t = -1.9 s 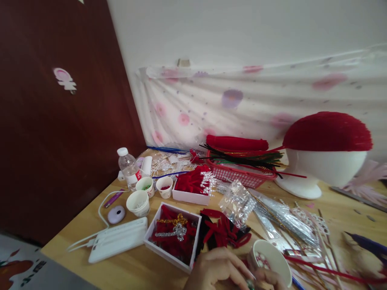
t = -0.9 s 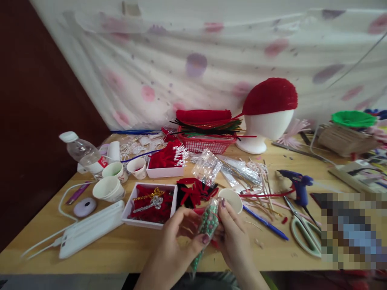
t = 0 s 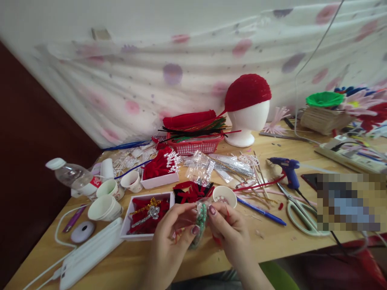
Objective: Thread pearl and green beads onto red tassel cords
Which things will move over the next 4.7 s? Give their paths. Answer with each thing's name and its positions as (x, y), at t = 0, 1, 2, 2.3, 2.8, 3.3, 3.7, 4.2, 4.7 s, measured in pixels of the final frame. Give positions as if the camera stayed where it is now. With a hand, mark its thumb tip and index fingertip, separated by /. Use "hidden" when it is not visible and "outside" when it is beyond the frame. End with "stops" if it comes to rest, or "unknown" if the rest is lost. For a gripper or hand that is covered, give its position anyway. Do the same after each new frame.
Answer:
clear bag of green beads: (200, 222) (192, 252) (202, 211) (210, 203) (215, 196) (221, 201) (227, 203) (260, 214) (276, 222)
red tassel with cord: (218, 241) (215, 250) (218, 235) (218, 233) (217, 232) (220, 235) (222, 236) (235, 244) (255, 256)
left hand: (196, 222)/(196, 209) (187, 214)/(185, 224) (198, 224)/(190, 203) (191, 215)/(189, 208) (192, 206)/(189, 195) (191, 205)/(192, 199) (193, 215)/(199, 211) (225, 216)/(231, 223) (237, 213)/(237, 225)
right hand: (210, 210)/(201, 218) (199, 219)/(199, 225) (225, 194)/(214, 198) (231, 191)/(224, 196) (234, 187)/(234, 200) (245, 190)/(239, 198) (247, 192)/(248, 212) (278, 211)/(257, 210) (261, 219)/(258, 221)

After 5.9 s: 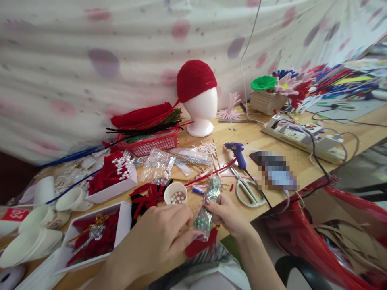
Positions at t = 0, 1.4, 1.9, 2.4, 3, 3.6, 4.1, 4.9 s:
clear bag of green beads: (207, 209) (203, 205) (197, 205) (203, 212) (200, 211) (205, 218) (203, 210) (202, 216)
red tassel with cord: (200, 245) (197, 250) (193, 253) (190, 254) (187, 256) stops
left hand: (193, 224)/(187, 234) (186, 210)/(185, 228) (185, 225)/(187, 238) (190, 228)/(190, 245) (182, 212)/(182, 234) (196, 227)/(198, 240) (178, 210)/(180, 228) (188, 215)/(192, 230)
right hand: (203, 198)/(212, 207) (198, 230)/(187, 202) (200, 233)/(185, 205) (199, 243)/(187, 210) (192, 237)/(180, 204) (200, 225)/(179, 210) (198, 215)/(181, 203) (198, 204)/(191, 222)

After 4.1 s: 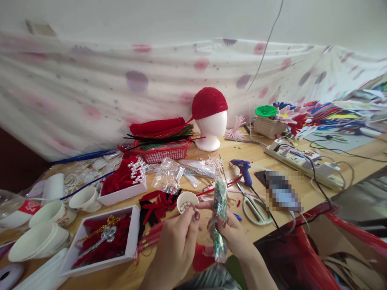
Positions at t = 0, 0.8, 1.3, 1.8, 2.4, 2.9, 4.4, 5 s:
clear bag of green beads: (220, 218) (218, 225) (224, 223) (219, 229) (218, 228) (214, 228) (226, 198) (215, 185)
red tassel with cord: (203, 259) (206, 258) (206, 257) (203, 261) (202, 259) (208, 259) (217, 241) (217, 238)
left hand: (197, 216)/(198, 234) (203, 223)/(207, 238) (206, 209)/(209, 229) (212, 213)/(213, 228) (209, 199)/(206, 214) (217, 208)/(213, 216) (225, 156)/(217, 166) (238, 146)/(222, 150)
right hand: (218, 221)/(196, 211) (219, 210)/(207, 230) (226, 209)/(208, 218) (229, 205)/(215, 224) (222, 203)/(214, 217) (226, 198)/(216, 213) (232, 195)/(224, 207) (223, 183)/(220, 190)

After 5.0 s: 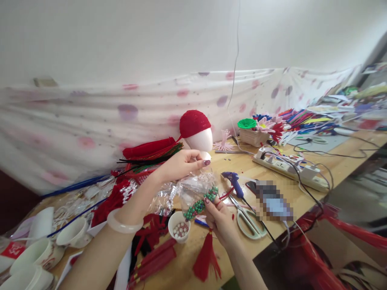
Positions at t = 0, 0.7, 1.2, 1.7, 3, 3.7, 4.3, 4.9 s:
clear bag of green beads: (200, 201) (181, 184) (179, 198) (184, 200) stops
red tassel with cord: (206, 259) (208, 259) (208, 258) (208, 257) (209, 199) (212, 203) (212, 204) (203, 213)
left hand: (211, 164)/(199, 168) (186, 160)/(182, 162) (179, 174)/(178, 169) (170, 207)/(178, 205) (172, 191)/(172, 184) (173, 194)/(174, 188) (173, 189)/(173, 184) (180, 180)/(185, 170)
right hand: (206, 199)/(209, 206) (217, 197)/(213, 205) (216, 198)/(217, 208) (213, 201)/(220, 211) (187, 179)/(194, 182) (188, 182)/(196, 186) (192, 182)/(197, 188) (191, 174)/(194, 181)

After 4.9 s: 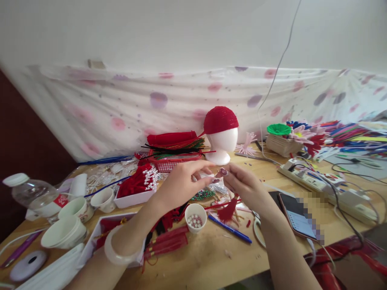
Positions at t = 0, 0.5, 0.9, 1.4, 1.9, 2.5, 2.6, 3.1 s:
red tassel with cord: (228, 211) (231, 237) (225, 249) (214, 257) outside outside outside outside
left hand: (207, 174)/(212, 165) (197, 230)/(186, 198) (207, 232)/(199, 211) (212, 240)/(210, 217) (211, 257)/(216, 242) (208, 283)/outside (200, 274)/(216, 273) (202, 264)/(207, 257)
right hand: (221, 170)/(220, 178) (239, 193)/(237, 202) (226, 203)/(224, 211) (217, 205)/(218, 215) (215, 231)/(218, 234) (199, 256)/(204, 255) (196, 261)/(203, 259) (203, 252)/(210, 257)

